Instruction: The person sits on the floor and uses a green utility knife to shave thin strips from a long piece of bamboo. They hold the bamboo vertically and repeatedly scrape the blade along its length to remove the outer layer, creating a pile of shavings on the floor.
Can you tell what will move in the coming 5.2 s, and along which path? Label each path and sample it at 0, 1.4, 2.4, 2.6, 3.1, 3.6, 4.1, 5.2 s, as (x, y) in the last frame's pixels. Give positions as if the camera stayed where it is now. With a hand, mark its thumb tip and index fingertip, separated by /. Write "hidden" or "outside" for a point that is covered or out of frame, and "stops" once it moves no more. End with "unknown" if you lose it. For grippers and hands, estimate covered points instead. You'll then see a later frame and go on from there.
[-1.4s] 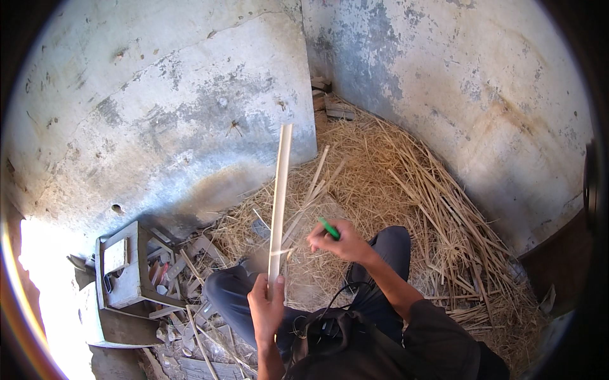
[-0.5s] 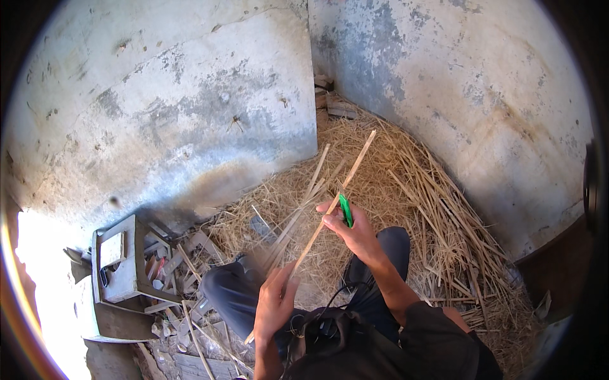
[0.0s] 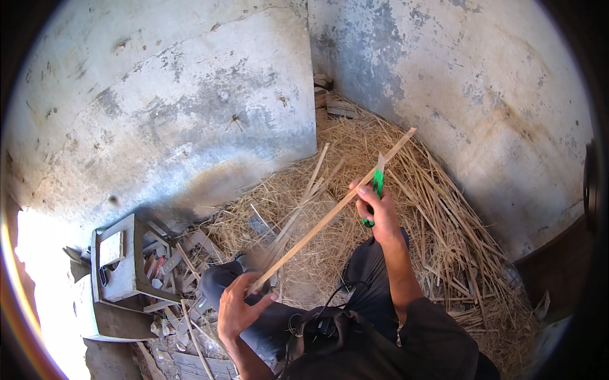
long bamboo strip: (333, 213) (318, 150) (310, 160) (311, 164) (299, 163) (305, 157) (316, 169) (292, 180)
green utility knife: (377, 185) (315, 245) (312, 243) (324, 224) (317, 251) (307, 253) (312, 251) (348, 215)
left hand: (276, 294)/(260, 274) (294, 264)/(293, 263) (292, 268)/(288, 270) (290, 281)/(288, 283) (280, 274)/(298, 282) (288, 273)/(296, 274) (292, 276)/(300, 279) (279, 283)/(286, 285)
right hand: (360, 187)/(350, 188) (307, 254)/(310, 236) (307, 251)/(313, 232) (332, 216)/(336, 205) (309, 257)/(312, 241) (300, 262)/(305, 245) (306, 258)/(311, 240) (342, 217)/(343, 209)

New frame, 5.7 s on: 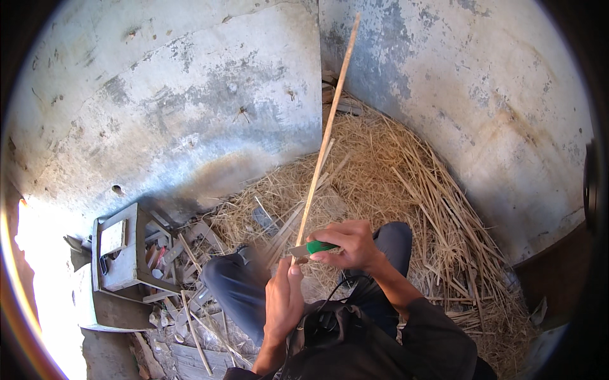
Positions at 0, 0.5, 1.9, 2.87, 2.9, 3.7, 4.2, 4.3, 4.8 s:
long bamboo strip: (324, 149) (327, 149) (300, 169) (340, 182) (340, 183) (318, 148) (318, 151) (320, 152) (316, 161)
green utility knife: (318, 247) (320, 245) (341, 215) (367, 183) (369, 183) (318, 245) stops
left hand: (294, 266)/(299, 263) (295, 267)/(296, 259) (278, 273)/(296, 278) (292, 288)/(297, 286) (292, 288)/(298, 287) (286, 258)/(308, 267) (289, 259)/(305, 275) (289, 259)/(305, 275) (288, 264)/(301, 279)
right hand: (310, 257)/(315, 238) (310, 254)/(318, 235) (332, 221)/(335, 208) (355, 187)/(360, 179) (356, 186)/(361, 178) (310, 254)/(316, 239) (313, 249)/(318, 234) stops

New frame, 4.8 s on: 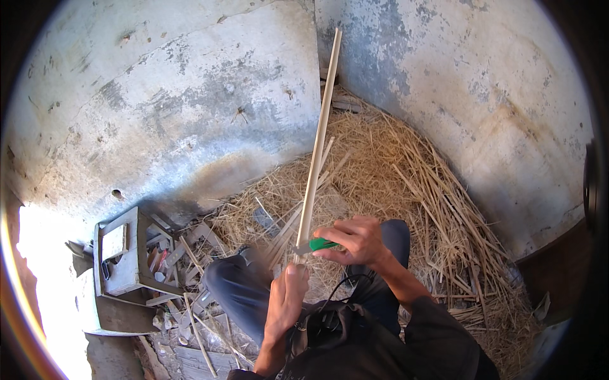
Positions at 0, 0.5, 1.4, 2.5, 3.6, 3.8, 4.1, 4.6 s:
long bamboo strip: (315, 161) (301, 180) (322, 145) (301, 165) (327, 159) (344, 181) (311, 159) (330, 157)
green utility knife: (321, 244) (379, 178) (319, 245) (356, 200) (324, 245) (388, 166) (350, 211) (333, 234)
left hand: (289, 266)/(303, 281) (283, 280)/(303, 297) (299, 264)/(304, 263) (285, 271)/(304, 282) (297, 272)/(307, 276) (300, 288)/(310, 296) (287, 273)/(302, 281) (295, 276)/(305, 280)
right hand: (314, 253)/(319, 235) (372, 177)/(372, 173) (311, 254)/(318, 236) (348, 202)/(349, 197) (316, 253)/(326, 236) (373, 174)/(376, 173) (341, 217)/(348, 206) (325, 244)/(333, 227)

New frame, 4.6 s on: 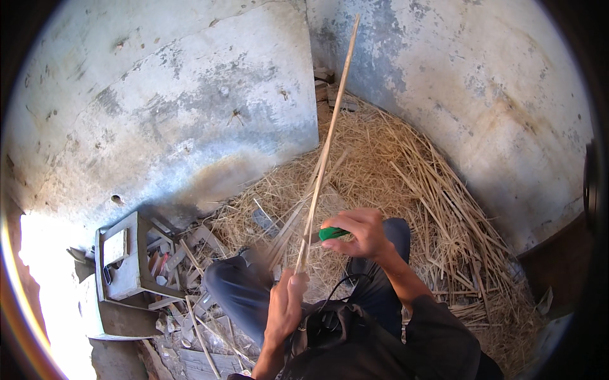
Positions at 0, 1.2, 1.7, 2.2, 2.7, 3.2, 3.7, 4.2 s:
long bamboo strip: (324, 157) (333, 160) (329, 168) (323, 182) (304, 184) (312, 175) (338, 177) (342, 166)
green utility knife: (329, 234) (330, 232) (333, 227) (332, 220) (391, 228) (386, 247) (345, 225) (346, 227)
left hand: (293, 276)/(303, 280) (292, 279)/(306, 289) (296, 283)/(306, 289) (294, 286)/(302, 294) (268, 283)/(283, 294) (281, 277)/(296, 279) (298, 283)/(309, 281) (306, 263)/(315, 257)
right hand: (321, 244)/(328, 227) (320, 242)/(328, 227) (325, 235)/(335, 221) (328, 219)/(339, 208) (387, 230)/(383, 233) (374, 250)/(372, 244) (321, 229)/(318, 222) (332, 233)/(333, 217)

